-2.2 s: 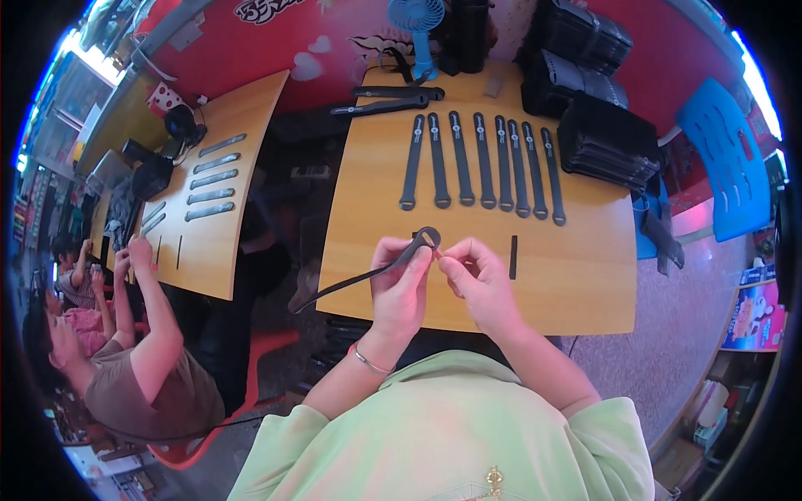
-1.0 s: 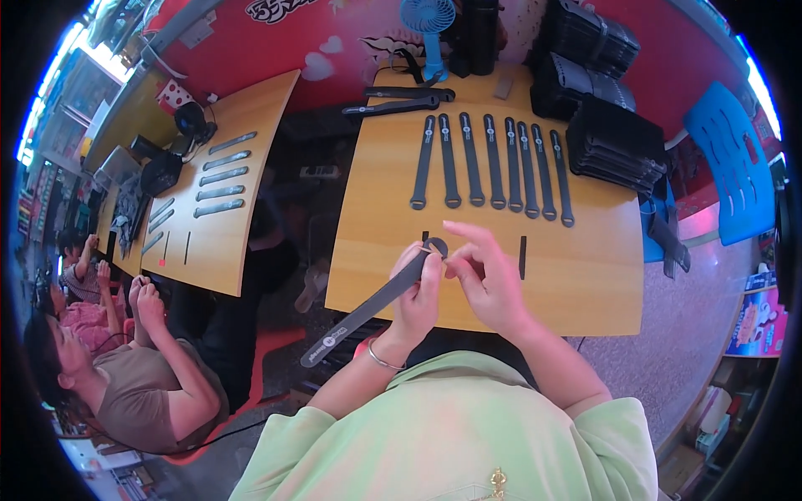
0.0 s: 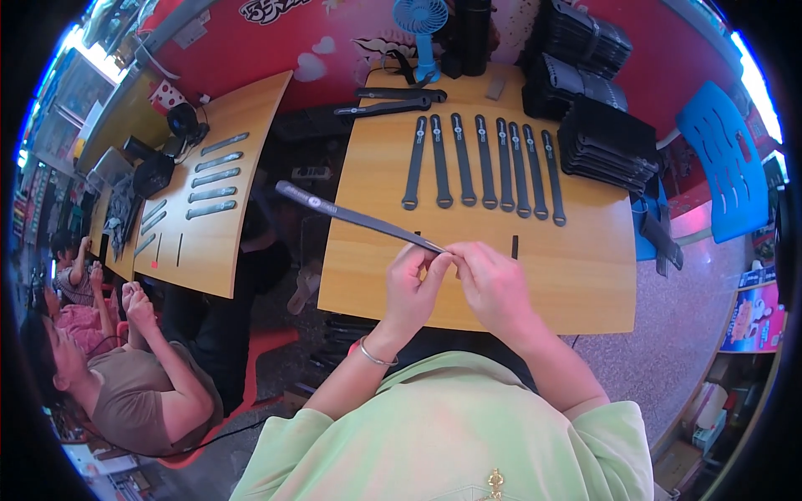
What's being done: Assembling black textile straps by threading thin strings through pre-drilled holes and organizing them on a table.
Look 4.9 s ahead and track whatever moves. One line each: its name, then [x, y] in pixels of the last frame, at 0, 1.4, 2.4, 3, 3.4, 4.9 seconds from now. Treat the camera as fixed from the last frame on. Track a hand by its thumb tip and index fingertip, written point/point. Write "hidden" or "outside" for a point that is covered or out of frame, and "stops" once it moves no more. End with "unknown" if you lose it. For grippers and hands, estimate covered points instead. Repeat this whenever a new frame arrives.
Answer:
black strap with white logo: [363, 220] [363, 216] [410, 240] [398, 218] [387, 218] [370, 256]
black strap with white logo: [363, 220] [363, 216] [411, 240] [398, 218] [388, 218] [401, 169]
thin wooden stick: hidden [440, 240] [459, 245] [482, 275] hidden [604, 217]
left hand: [450, 252]/[446, 255] [442, 266]/[431, 277] [436, 281]/[429, 298] [440, 261]/[449, 239] [426, 248]/[438, 239] [365, 282]/[386, 292]
right hand: [461, 260]/[459, 250] [467, 253]/[462, 241] [484, 261]/[482, 249] [502, 287]/[499, 274] [592, 217]/[593, 211] [411, 120]/[403, 137]

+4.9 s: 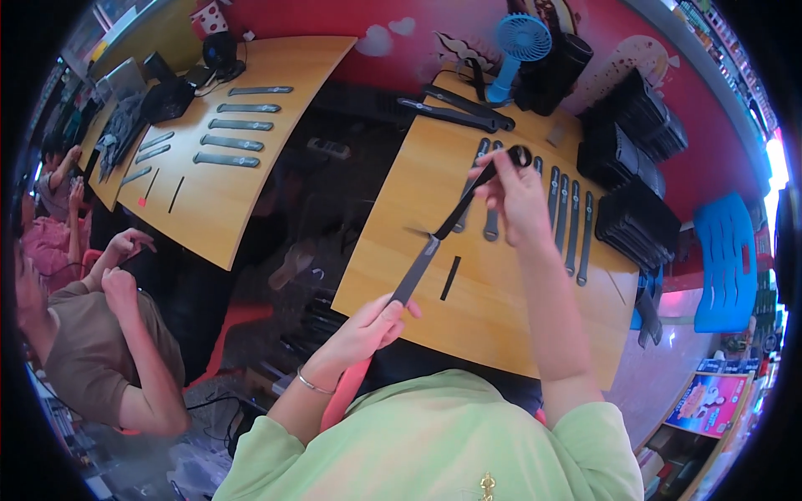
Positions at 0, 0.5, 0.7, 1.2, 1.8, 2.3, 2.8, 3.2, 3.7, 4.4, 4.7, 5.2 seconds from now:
black strap with white logo: [415, 272] [347, 299] [343, 285] [420, 309] [497, 283] [498, 268] stops
black strap with white logo: [471, 192] [474, 145] [428, 184] [439, 172] [439, 172] [439, 172] [439, 172] [439, 172] [439, 172] [439, 172] [439, 172] [393, 172]
left hand: [405, 299]/[421, 313] [351, 321]/[374, 329] [344, 309]/[375, 313] [402, 328]/[425, 332] [461, 266]/[464, 265] [454, 244]/[456, 234] [451, 248]/[452, 239] [450, 248]/[451, 240] [449, 248]/[449, 240] [447, 250]/[447, 242] [433, 213]/[425, 213] [387, 199]/[369, 182]
right hand: [502, 149]/[485, 160] [472, 146]/[463, 136] [440, 216]/[427, 192] [446, 273]/[427, 268] [544, 295]/[542, 290] [548, 285]/[549, 282] [545, 285]/[549, 280] [543, 286]/[549, 280] [543, 285]/[547, 280] [547, 282]/[551, 279] [610, 275]/[629, 257] [606, 285]/[632, 258]

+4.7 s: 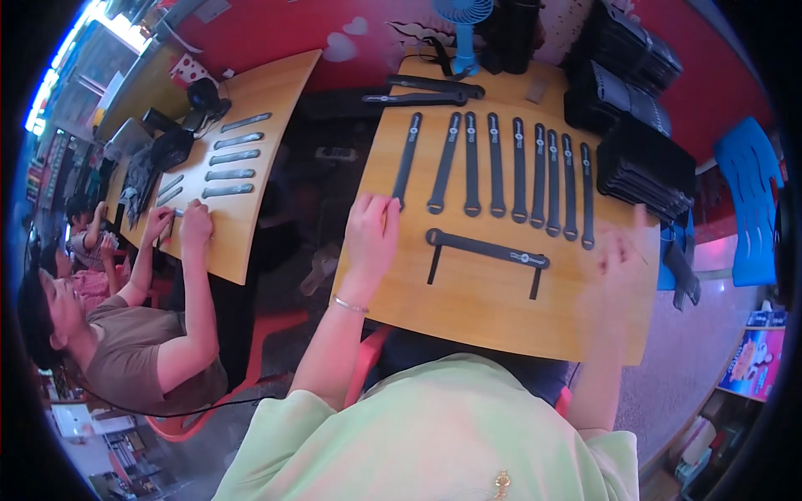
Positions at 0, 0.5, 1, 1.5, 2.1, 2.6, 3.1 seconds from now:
black strap with white logo: [406, 160] [368, 172] [399, 209] [496, 300] [483, 264] [482, 257] [481, 258]
left hand: [403, 203]/[396, 204] [367, 198]/[349, 186] [362, 246]/[362, 240] [451, 293]/[458, 286] [430, 251]/[433, 240] [424, 242]/[428, 233] [423, 241]/[424, 234]
right hand: [612, 232]/[632, 207] [605, 245]/[632, 208] [415, 360]/[417, 318] [535, 309]/[532, 301] [547, 276]/[542, 266] stops

